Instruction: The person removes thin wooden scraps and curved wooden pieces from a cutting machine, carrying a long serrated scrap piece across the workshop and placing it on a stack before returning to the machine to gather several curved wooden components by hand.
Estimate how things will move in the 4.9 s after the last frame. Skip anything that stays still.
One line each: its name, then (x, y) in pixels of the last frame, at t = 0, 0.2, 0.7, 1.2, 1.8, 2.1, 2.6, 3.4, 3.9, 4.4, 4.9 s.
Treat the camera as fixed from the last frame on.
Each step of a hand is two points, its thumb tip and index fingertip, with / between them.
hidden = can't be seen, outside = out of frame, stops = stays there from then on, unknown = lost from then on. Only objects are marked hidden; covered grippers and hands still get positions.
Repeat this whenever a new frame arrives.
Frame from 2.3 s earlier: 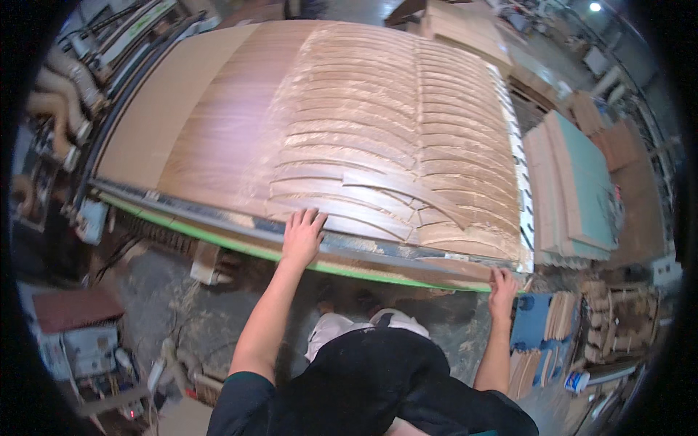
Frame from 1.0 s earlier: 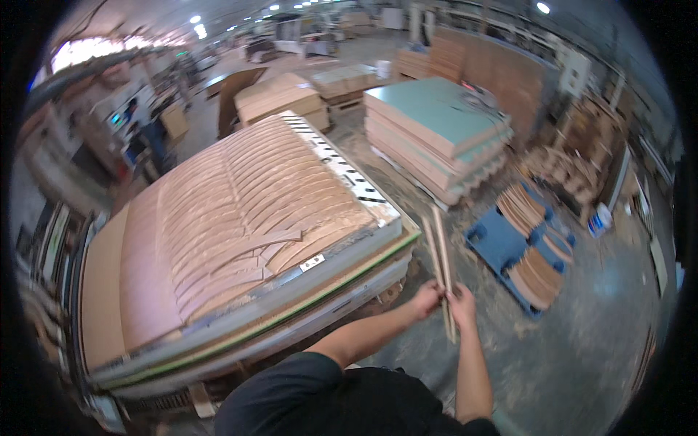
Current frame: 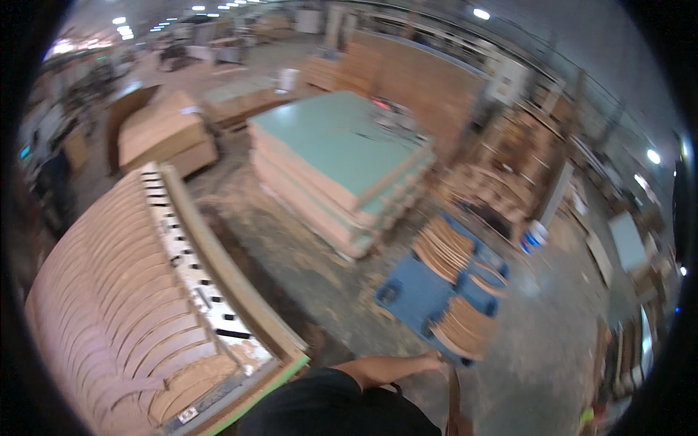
thin wooden scrap strips: (453, 401) (457, 345) (446, 201) hidden hidden hidden hidden hidden hidden hidden hidden
curved wooden piece: (129, 389) (129, 389) (129, 389) (129, 389) (129, 389) (123, 399) (129, 394) (129, 277) (139, 281) (136, 282) (144, 277)
curved wooden piece: hidden hidden hidden hidden (179, 373) (179, 373) (179, 373) (176, 382) (178, 388) stops
left hand: (447, 368)/(442, 365) (377, 295)/(379, 296) (265, 235)/(264, 238) (253, 250)/(250, 252) (199, 365)/(196, 377) (162, 386)/(164, 400) (152, 373)/(151, 381) (210, 350)/(210, 363) (217, 360)/(216, 379) (199, 355)/(199, 357) (207, 348)/(212, 357)
right hand: (455, 410)/(451, 412) (432, 361)/(429, 365) (448, 197)/(445, 203) (341, 87)/(336, 85) (206, 193)/(201, 193) (198, 234)/(191, 239) (165, 253)/(164, 264) (156, 264)/(155, 267) (169, 272)/(167, 274) (166, 269)/(164, 272) (163, 265)/(166, 270)

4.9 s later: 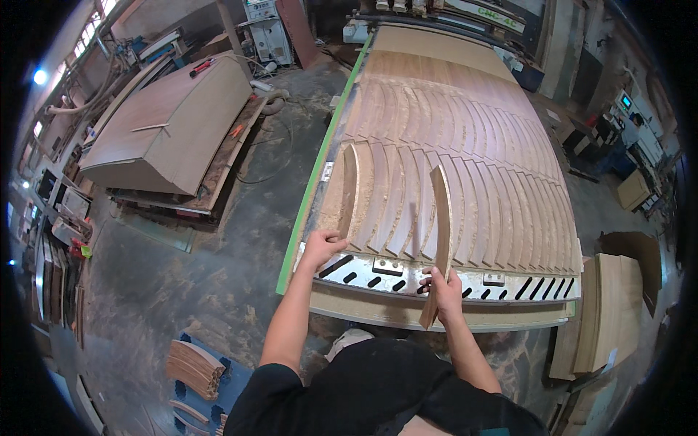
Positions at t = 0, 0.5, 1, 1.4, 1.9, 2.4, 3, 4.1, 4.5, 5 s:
curved wooden piece: (443, 240) (395, 241) (343, 193) (342, 199) (344, 204) (344, 194) stops
curved wooden piece: (350, 191) (347, 205) (340, 209) hidden hidden hidden hidden hidden hidden hidden
curved wooden piece: (380, 196) (380, 196) (380, 196) (380, 196) (380, 196) (380, 196) (375, 189) (367, 208) (361, 205) (363, 194)
left hand: (346, 243)/(341, 240) (335, 259)/(326, 251) (341, 257)/(327, 227) (338, 252)/(328, 229) (347, 253)/(335, 232) (363, 250)/(352, 245) (370, 248)/(360, 245) (372, 221)/(367, 214) (368, 221)/(361, 213) (364, 214)/(362, 210)
right hand: (434, 268)/(430, 268) (399, 252)/(394, 255) (339, 227)/(348, 216) (365, 242)/(365, 234) (387, 277)/(384, 271) (391, 285)/(388, 279) (369, 210)/(365, 211) (365, 247)/(358, 244) (359, 264)/(353, 258) (368, 265)/(358, 268)

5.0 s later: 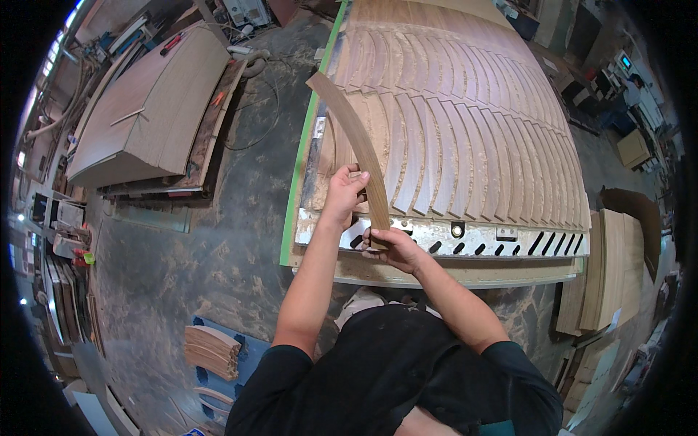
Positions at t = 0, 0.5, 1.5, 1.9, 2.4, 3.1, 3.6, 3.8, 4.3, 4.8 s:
curved wooden piece: (362, 150) (367, 153) (367, 153) (360, 154) (343, 158) (342, 160) stops
curved wooden piece: (397, 153) (397, 153) (397, 153) (397, 153) (397, 153) (397, 153) (397, 153) (396, 151) (387, 156) (382, 154)
left hand: (367, 173)/(363, 168) (369, 172)/(364, 168) (372, 176)/(367, 171) (366, 176)/(361, 171) (358, 194)/(334, 171) (351, 187)/(334, 165) (387, 210)/(371, 199) (384, 210)/(369, 200) (382, 217)/(375, 213) (389, 215)/(386, 213)
right hand: (375, 229)/(365, 233) (393, 222)/(373, 221) (394, 218)/(375, 222) (377, 228)/(365, 226) (368, 258)/(362, 244) (392, 259)/(387, 248) (400, 257)/(394, 247) (398, 251)/(392, 242) (383, 174)/(376, 180) (385, 176)/(380, 173)

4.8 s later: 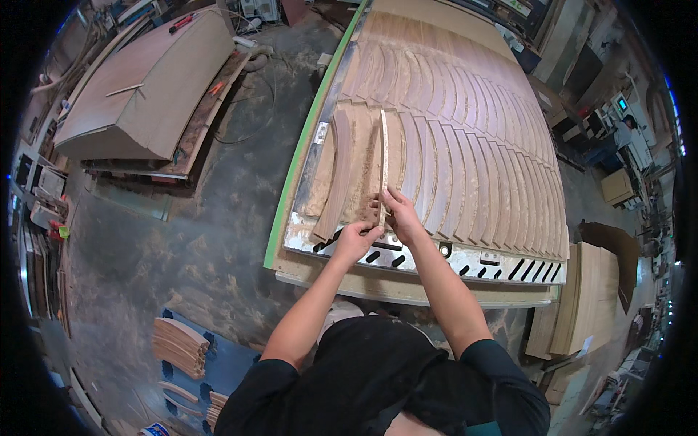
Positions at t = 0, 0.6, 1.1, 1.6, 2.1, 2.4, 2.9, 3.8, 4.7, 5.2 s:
curved wooden piece: (383, 169) (369, 169) (341, 159) (341, 175) (341, 175) (341, 175) (341, 175) (341, 175) (341, 175) hidden
curved wooden piece: (412, 163) (412, 163) (412, 163) (412, 163) (412, 163) (411, 171) (396, 168) (374, 172) (382, 175) (339, 159)
left hand: (383, 229)/(378, 227) (381, 188)/(375, 182) (350, 186)/(336, 177) (382, 205)/(372, 187) (394, 230)/(381, 219) (395, 227)/(378, 217) (394, 227)/(375, 222) (367, 184)/(386, 178) (370, 178)/(391, 185) (344, 183)/(325, 165)
right hand: (383, 191)/(377, 187) (373, 218)/(366, 209) (379, 270)/(372, 260) (386, 270)/(380, 260) (410, 268)/(401, 259) (413, 254)/(403, 247) (405, 185)/(389, 185) (384, 237)/(395, 209) (397, 246)/(398, 228) (395, 265)/(393, 254)

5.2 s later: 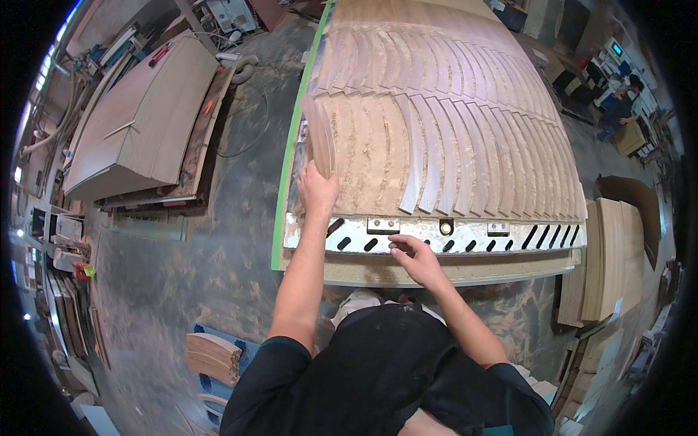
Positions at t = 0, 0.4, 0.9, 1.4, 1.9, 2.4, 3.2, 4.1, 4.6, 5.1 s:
curved wooden piece: (416, 152) (416, 152) (416, 152) (416, 152) (405, 156) (400, 160) (335, 158) (324, 146) (327, 167) (327, 167)
left hand: (331, 175)/(311, 161) (337, 175)/(321, 167) (339, 175)/(317, 166) (411, 214)/(394, 206) (404, 213)/(390, 214) (405, 224)/(397, 225) (356, 176)/(339, 162) (349, 170)/(334, 151) (431, 214)/(415, 202) (427, 211)/(410, 205)
right hand: (393, 250)/(390, 239) (398, 252)/(395, 241) (402, 254)/(399, 243) (421, 255)/(417, 245) (418, 172)/(408, 177) (402, 182)/(400, 175) (364, 214)/(355, 210) (416, 239)/(409, 232) (447, 250)/(440, 242) (459, 234)/(451, 228)

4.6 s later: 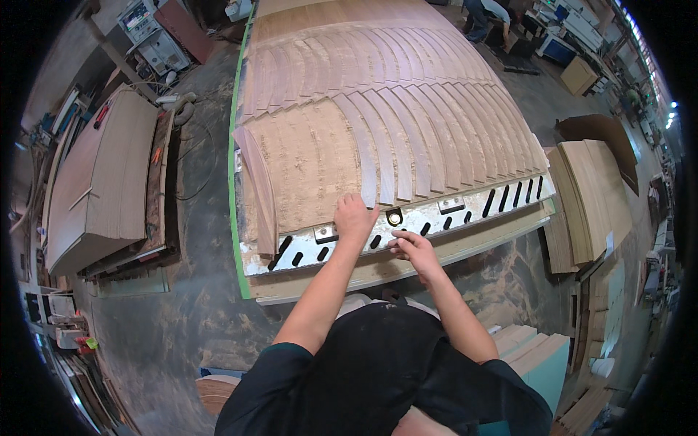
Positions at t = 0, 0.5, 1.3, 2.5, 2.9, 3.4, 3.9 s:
curved wooden piece: (365, 148) (365, 148) (367, 148) (322, 179) (341, 173) (347, 174) (338, 177)
left hand: (377, 208)/(358, 201) (373, 206)/(354, 205) (377, 208)/(357, 209) (334, 229)/(342, 230) (350, 231)/(343, 230) (357, 239)/(344, 236) (353, 246)/(337, 242)
right hand: (400, 240)/(392, 234) (409, 221)/(399, 217) (394, 193)/(387, 188) (340, 198)/(334, 188) (354, 188)/(344, 191) (354, 188)/(350, 188) (346, 200)/(345, 193)

